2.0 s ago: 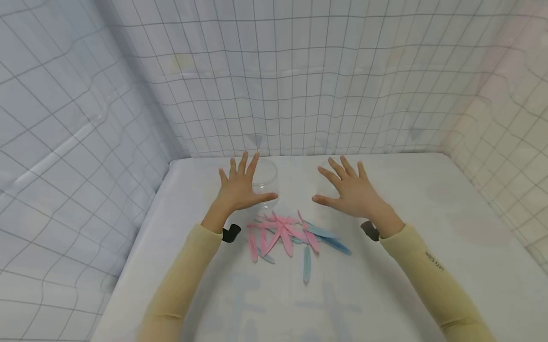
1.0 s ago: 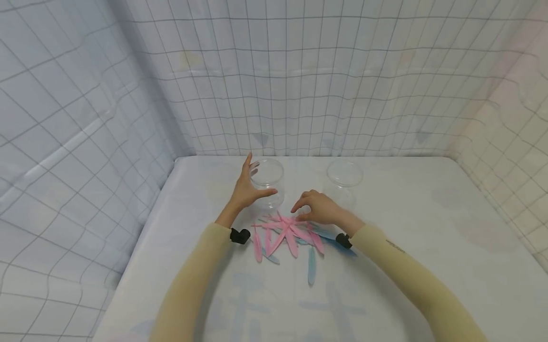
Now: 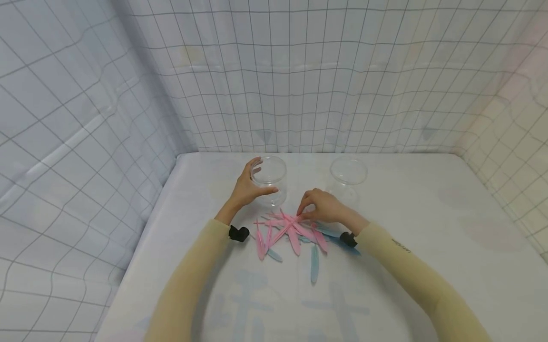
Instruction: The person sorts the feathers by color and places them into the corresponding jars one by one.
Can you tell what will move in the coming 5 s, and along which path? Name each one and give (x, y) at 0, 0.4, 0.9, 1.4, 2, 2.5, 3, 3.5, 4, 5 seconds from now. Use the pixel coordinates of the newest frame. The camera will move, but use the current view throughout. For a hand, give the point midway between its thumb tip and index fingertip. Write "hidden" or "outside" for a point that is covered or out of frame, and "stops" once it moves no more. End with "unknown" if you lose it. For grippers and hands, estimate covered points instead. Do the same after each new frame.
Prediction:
pink feather: (281, 234) (284, 224) (289, 176) (277, 166) (270, 185) stops
pink feather: (319, 238) (319, 238) (319, 238) (319, 238) (319, 238) (319, 238) (320, 237) (325, 231) (322, 226) (294, 174)
right hand: (290, 217) (294, 208) (302, 170) (286, 160) (291, 181) (298, 204) (301, 216) (302, 219) (298, 207) (291, 151)

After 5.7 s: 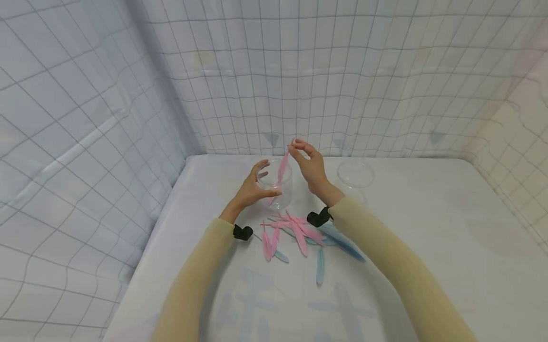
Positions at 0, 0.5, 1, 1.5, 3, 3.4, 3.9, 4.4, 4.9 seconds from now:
pink feather: (283, 166) (278, 189) (278, 189) hidden hidden hidden hidden hidden hidden
pink feather: (275, 240) (275, 240) (275, 240) (275, 240) (278, 222) (287, 182) (279, 179) (276, 196) hidden
right hand: (280, 148) (276, 166) (271, 204) (271, 217) (282, 207) (294, 166) (284, 158) (276, 180) (259, 223)

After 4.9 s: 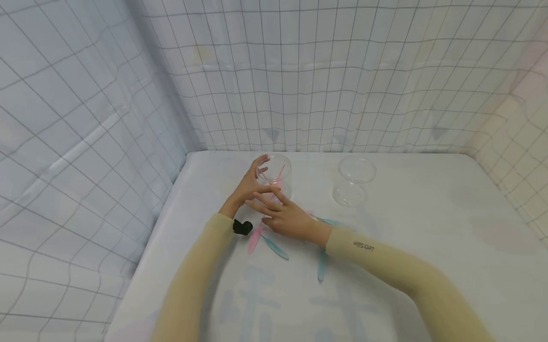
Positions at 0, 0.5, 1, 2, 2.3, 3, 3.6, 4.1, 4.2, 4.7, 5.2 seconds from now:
pink feather: (255, 238) (258, 240) (260, 243) (285, 170) (280, 176) (278, 185) hidden hidden hidden hidden hidden
right hand: (260, 219) (262, 222) (266, 227) (294, 151) (290, 149) (284, 177) (291, 209) (287, 210) (287, 212) (288, 214) (290, 205)

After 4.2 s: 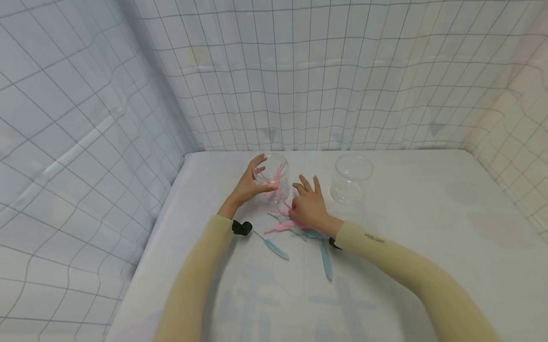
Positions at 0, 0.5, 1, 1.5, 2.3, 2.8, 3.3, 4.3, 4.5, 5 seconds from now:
pink feather: (300, 219) (306, 219) (312, 219) (301, 185) (280, 164) (280, 180) (279, 183) hidden hidden hidden
right hand: (284, 211) (285, 213) (287, 204) (285, 168) (274, 142) (277, 151) (283, 185) (297, 210) stops

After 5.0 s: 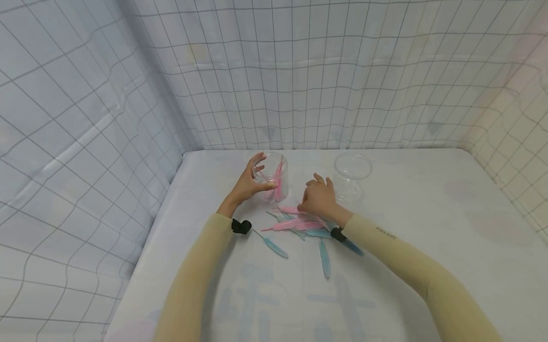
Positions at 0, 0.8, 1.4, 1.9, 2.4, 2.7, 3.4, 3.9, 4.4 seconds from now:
pink feather: (314, 219) (297, 186) (282, 157) (278, 177) (278, 184) hidden hidden hidden hidden
right hand: (294, 208) (285, 173) (278, 137) (272, 152) (277, 180) (281, 210) (283, 230) (286, 233) (288, 229)

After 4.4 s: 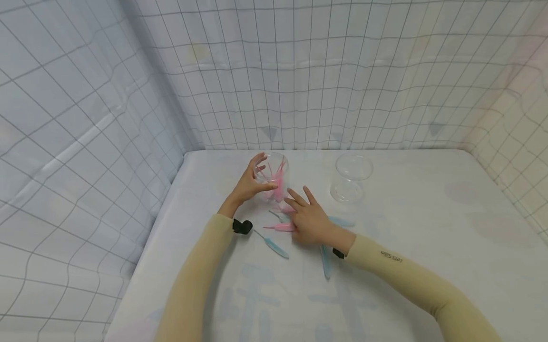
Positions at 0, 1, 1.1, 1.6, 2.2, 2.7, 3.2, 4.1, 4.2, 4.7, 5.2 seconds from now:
pink feather: hidden (285, 161) (282, 158) (278, 179) (279, 184) hidden hidden hidden hidden hidden hidden
pink feather: (285, 227) (285, 227) (285, 227) (285, 227) (285, 227) (285, 227) (280, 228) (286, 213) (287, 211) (292, 202) (287, 166)
right hand: (288, 229) (286, 147) (283, 144) (274, 157) (283, 182) (271, 213) (267, 228) (277, 230) (276, 225) (276, 186) (274, 148)

